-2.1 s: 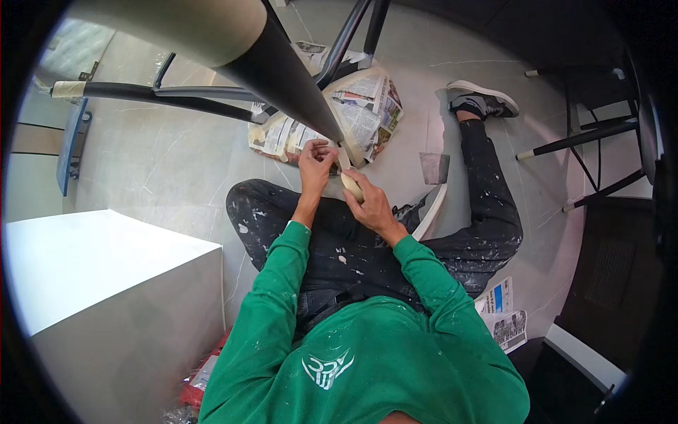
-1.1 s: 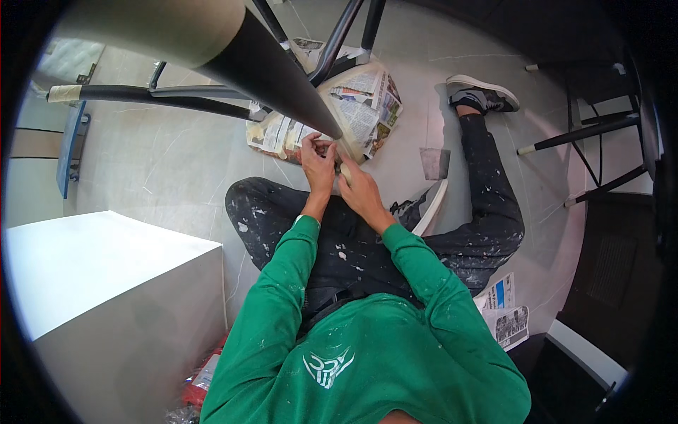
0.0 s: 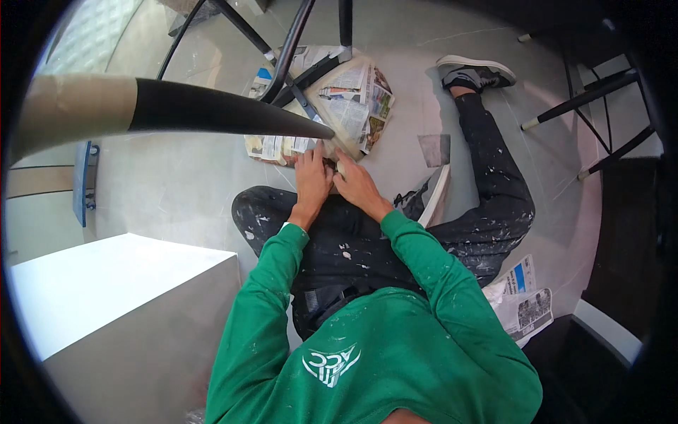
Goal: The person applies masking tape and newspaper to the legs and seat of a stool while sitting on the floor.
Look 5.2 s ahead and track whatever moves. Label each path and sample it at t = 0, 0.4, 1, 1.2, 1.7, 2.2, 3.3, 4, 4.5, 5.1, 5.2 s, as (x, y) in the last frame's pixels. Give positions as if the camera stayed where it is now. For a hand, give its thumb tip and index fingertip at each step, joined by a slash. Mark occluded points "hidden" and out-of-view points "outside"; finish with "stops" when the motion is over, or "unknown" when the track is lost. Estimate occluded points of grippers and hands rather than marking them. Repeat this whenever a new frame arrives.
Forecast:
roll of masking tape: hidden hidden hidden hidden (352, 171) (362, 184) (368, 201) (387, 191) (401, 184) stops
left hand: (328, 165)/(324, 138) (326, 173)/(328, 141) (330, 171)/(326, 144) (332, 166)/(325, 161) (340, 152)/(350, 160) (355, 167)/(356, 170) (359, 167)/(359, 168) (349, 159)/(354, 169) (352, 167)/(359, 168) (347, 182)/(336, 179) (327, 168)/(302, 157)
right hand: (337, 173)/(340, 148) (336, 175)/(340, 148) (338, 174)/(341, 148) (338, 174)/(341, 149) (349, 172)/(356, 152) (355, 172)/(362, 179) (363, 175)/(365, 172) (387, 178)/(382, 156) (352, 168)/(358, 167) stops

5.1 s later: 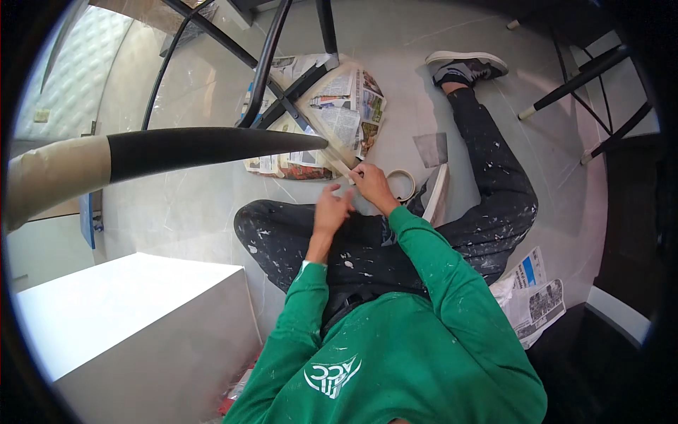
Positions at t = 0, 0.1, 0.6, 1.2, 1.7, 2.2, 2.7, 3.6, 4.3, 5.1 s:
roll of masking tape: (399, 185) (399, 185) (399, 185) (399, 185) (399, 185) (399, 185) (399, 185) (399, 186) (385, 178) (361, 212)
left hand: (347, 189)/(336, 187) (324, 178)/(300, 168) (302, 117)/(298, 127) (286, 115)/(287, 123) (287, 116)/(287, 126) (285, 115)/(284, 124) (285, 115)/(285, 124) (305, 120)/(299, 129) (316, 147)/(294, 138) (346, 195)/(337, 193)
right hand: (350, 173)/(354, 173) (353, 175)/(356, 174) (357, 173)/(359, 171) (357, 168)/(365, 165) (361, 170)/(370, 165) (355, 173)/(355, 170) (354, 168)/(352, 164) (388, 198)/(393, 186) (385, 189)/(386, 176) (352, 205)/(354, 206)

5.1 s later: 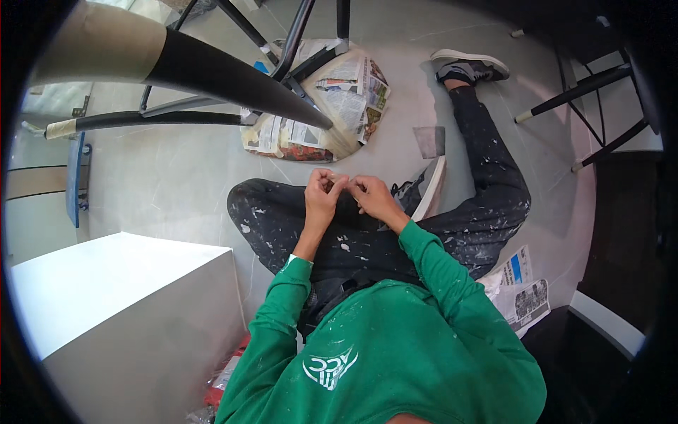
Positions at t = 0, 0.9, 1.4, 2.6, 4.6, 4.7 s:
roll of masking tape: (358, 196) (399, 171) stops
strip of masking tape: (339, 182) (338, 173) (335, 168) (335, 160) stops
left hand: (344, 178)/(335, 175) (334, 165)/(332, 165) (335, 163)/(333, 163) (337, 156)/(334, 154) (330, 112)/(317, 110) (329, 111)/(319, 111)
right hand: (349, 188)/(350, 190) (357, 174)/(365, 160) (337, 171)/(338, 171) (333, 161)/(334, 167) stops

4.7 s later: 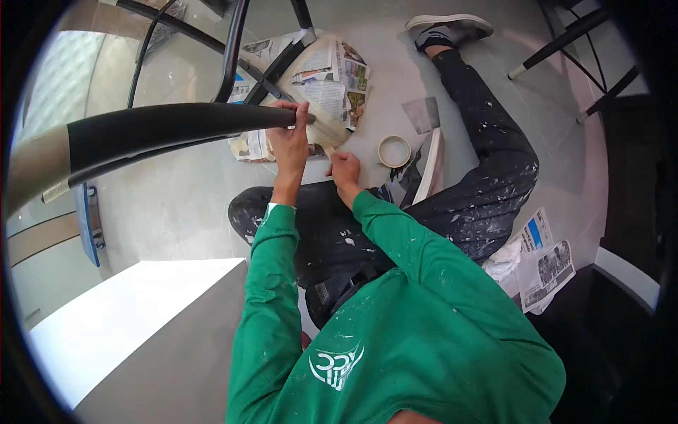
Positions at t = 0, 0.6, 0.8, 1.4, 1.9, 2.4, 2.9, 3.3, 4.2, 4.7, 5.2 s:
roll of masking tape: (394, 152) (394, 152) (394, 152) (394, 152) (394, 152) (394, 152) (394, 152) (394, 152) (399, 141) (361, 158) (361, 174)
left hand: (306, 107)/(297, 109) (295, 101)/(290, 105) (297, 101)/(292, 106) (296, 101)/(292, 106) (283, 101)/(278, 106) (284, 102)/(278, 105) (284, 108)/(278, 111) (276, 107)/(271, 108) (279, 111)/(268, 110) (353, 155)/(345, 146) (329, 151)/(329, 152)
right hand: (331, 152)/(332, 158) (333, 150)/(334, 153) (341, 158)/(341, 155) (336, 152)/(332, 150) (326, 155)/(325, 154) (324, 142)/(323, 141) (349, 158)/(350, 149) (314, 160)/(335, 129) (394, 158)/(397, 152) (366, 168)/(360, 154) (356, 174)/(352, 162)

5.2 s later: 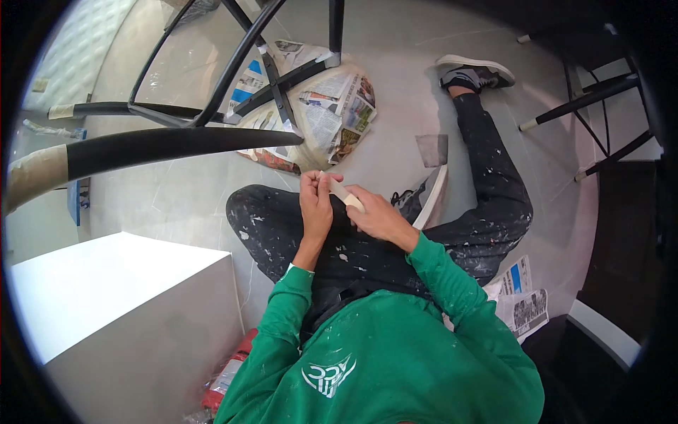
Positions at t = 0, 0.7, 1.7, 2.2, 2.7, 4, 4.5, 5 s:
roll of masking tape: (355, 205) (365, 204) (394, 172) stops
strip of masking tape: hidden (336, 188) (307, 177) (314, 174) (330, 177) (335, 174) (343, 169) (334, 159)
left hand: (327, 177)/(326, 177) (353, 189)/(332, 178) (313, 177)/(297, 169) (318, 176)/(304, 166) (329, 174)/(323, 169) (328, 165)/(323, 164) (335, 158)/(332, 157) (328, 151)/(325, 150)
right hand: (350, 203)/(348, 190) (359, 195)/(362, 200) (348, 178)/(348, 161) (341, 179)/(336, 156) (339, 181)/(337, 180) (344, 177)/(344, 179) (351, 170)/(352, 173) (339, 162)/(338, 163)

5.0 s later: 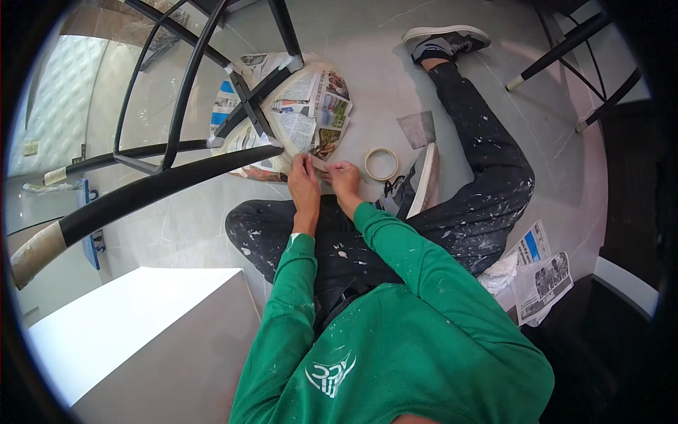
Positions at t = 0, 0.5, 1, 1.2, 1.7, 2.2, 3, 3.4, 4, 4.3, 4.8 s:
left hand: (309, 157)/(307, 157) (313, 159)/(307, 155) (310, 160)/(306, 157) (311, 168)/(308, 166) (311, 161)/(308, 160) (310, 161)/(305, 160) (305, 156)/(290, 142) (311, 161)/(301, 156) (311, 157)/(305, 157) (308, 154)/(298, 156) (296, 156)/(270, 158)

